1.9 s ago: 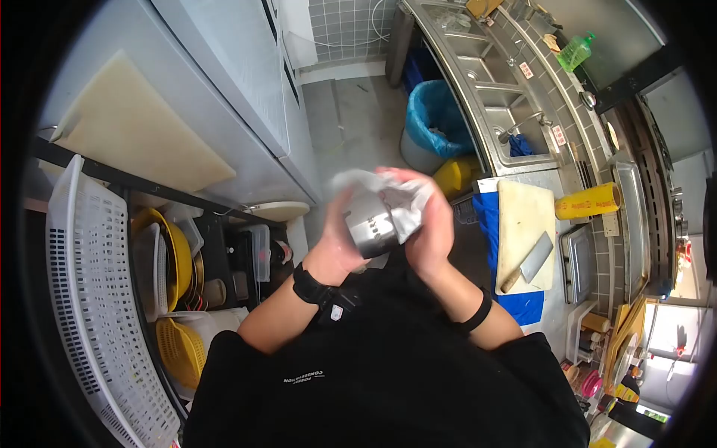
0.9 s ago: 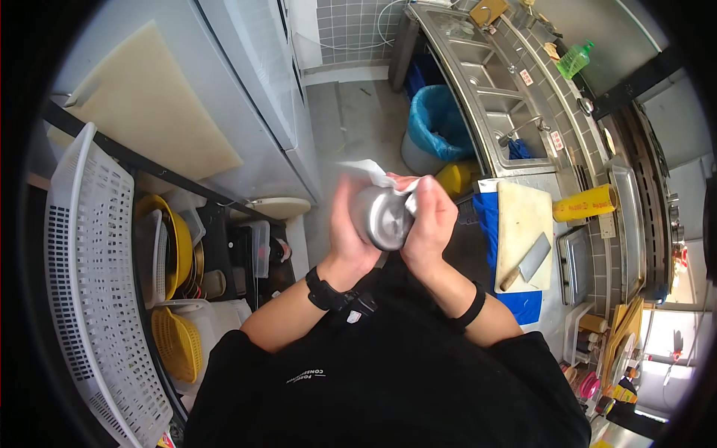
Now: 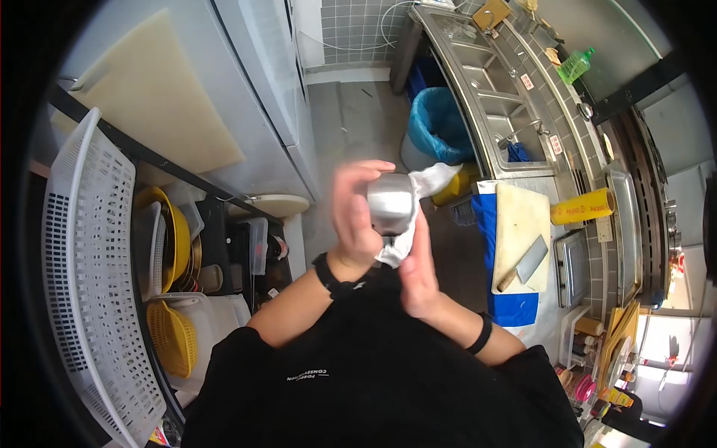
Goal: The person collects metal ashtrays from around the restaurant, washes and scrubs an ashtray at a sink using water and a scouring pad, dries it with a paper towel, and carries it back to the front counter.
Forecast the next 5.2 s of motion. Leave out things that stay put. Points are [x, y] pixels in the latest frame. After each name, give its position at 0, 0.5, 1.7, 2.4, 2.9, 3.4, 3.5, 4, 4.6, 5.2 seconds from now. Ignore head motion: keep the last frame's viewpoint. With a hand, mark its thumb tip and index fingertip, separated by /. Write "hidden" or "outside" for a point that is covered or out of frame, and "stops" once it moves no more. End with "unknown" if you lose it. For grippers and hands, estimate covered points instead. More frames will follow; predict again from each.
round stainless steel ashtray: [390, 204] [399, 209] [389, 242] [394, 229] [395, 234] [395, 254] [377, 241] [384, 277] [386, 247] [396, 234]
white paper towel: [417, 202] [412, 177] [409, 228] [411, 243] [439, 207] [418, 215] [432, 214] [361, 222] [408, 246] [413, 259]
left hand: [357, 197]/[376, 173] [420, 250]/[383, 165] [401, 268]/[385, 209] [389, 228]/[383, 213] [392, 252]/[390, 201] [397, 285]/[391, 211] [388, 287]/[368, 199] [347, 329]/[417, 245] [392, 291]/[404, 223] [401, 256]/[389, 204]
right hand: [404, 251]/[413, 196] [446, 198]/[409, 188] [418, 275]/[391, 251] [424, 277]/[394, 244] [444, 248]/[435, 232] [438, 234]/[428, 223] [451, 217]/[440, 210] [402, 220]/[378, 221] [406, 281]/[395, 248] [418, 269]/[412, 269]

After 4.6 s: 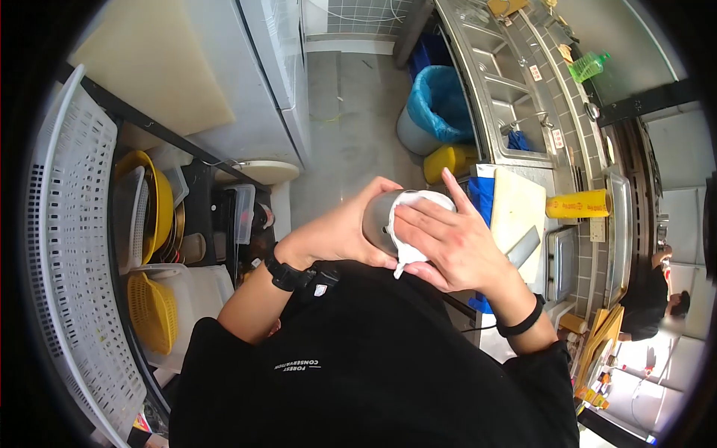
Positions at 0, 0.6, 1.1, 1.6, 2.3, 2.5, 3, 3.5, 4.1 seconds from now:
round stainless steel ashtray: [388, 223] [400, 210] [385, 202] [383, 181] [386, 183] [379, 180] [397, 117] [408, 80] [352, 101]
white paper towel: [414, 224] [415, 238] [494, 187] [426, 171] [455, 171] [382, 188] [404, 140] [439, 115] hidden
left hand: [392, 272]/[408, 199] [401, 234]/[396, 176] [405, 239]/[371, 152] [400, 203]/[376, 150] [392, 210]/[383, 149] [387, 206]/[382, 145] [406, 165]/[400, 106] [412, 81]/[398, 78] [321, 106]/[351, 92]
right hand: [409, 263]/[400, 225] [420, 250]/[414, 250] [503, 211]/[494, 189] [411, 213]/[401, 188] [446, 185]/[445, 170] [404, 219]/[387, 205] [406, 170]/[398, 151] [440, 108]/[446, 109] [389, 84]/[362, 71]

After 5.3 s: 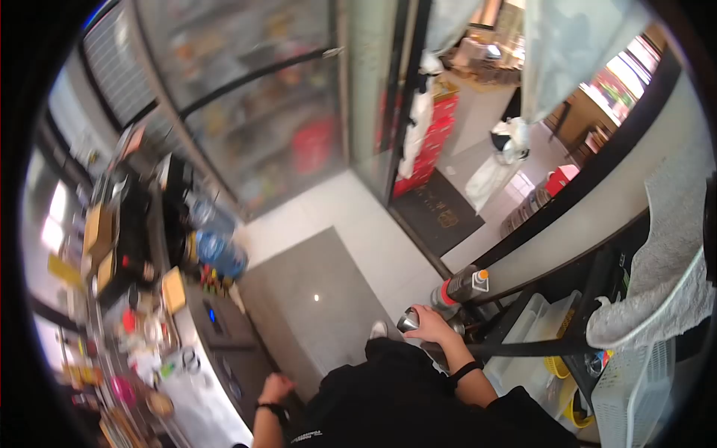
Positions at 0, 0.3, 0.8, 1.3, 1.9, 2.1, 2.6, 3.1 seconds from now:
round stainless steel ashtray: [409, 320] [422, 237] [444, 174] [510, 110] [612, 148] [572, 139] [532, 97] [523, 83]
left hand: [296, 384]/[289, 385] [301, 338]/[304, 344] [344, 222]/[344, 233] [432, 131]/[433, 133] [474, 132]/[470, 135] [495, 122]/[493, 124] [528, 92]/[529, 98] [522, 82]/[519, 83]
right hand: [405, 337]/[413, 309] [414, 249]/[429, 228] [436, 179]/[454, 170] [504, 111]/[515, 109] [608, 146]/[611, 151] [571, 136]/[574, 140] [530, 98]/[534, 95] [529, 86]/[528, 83]

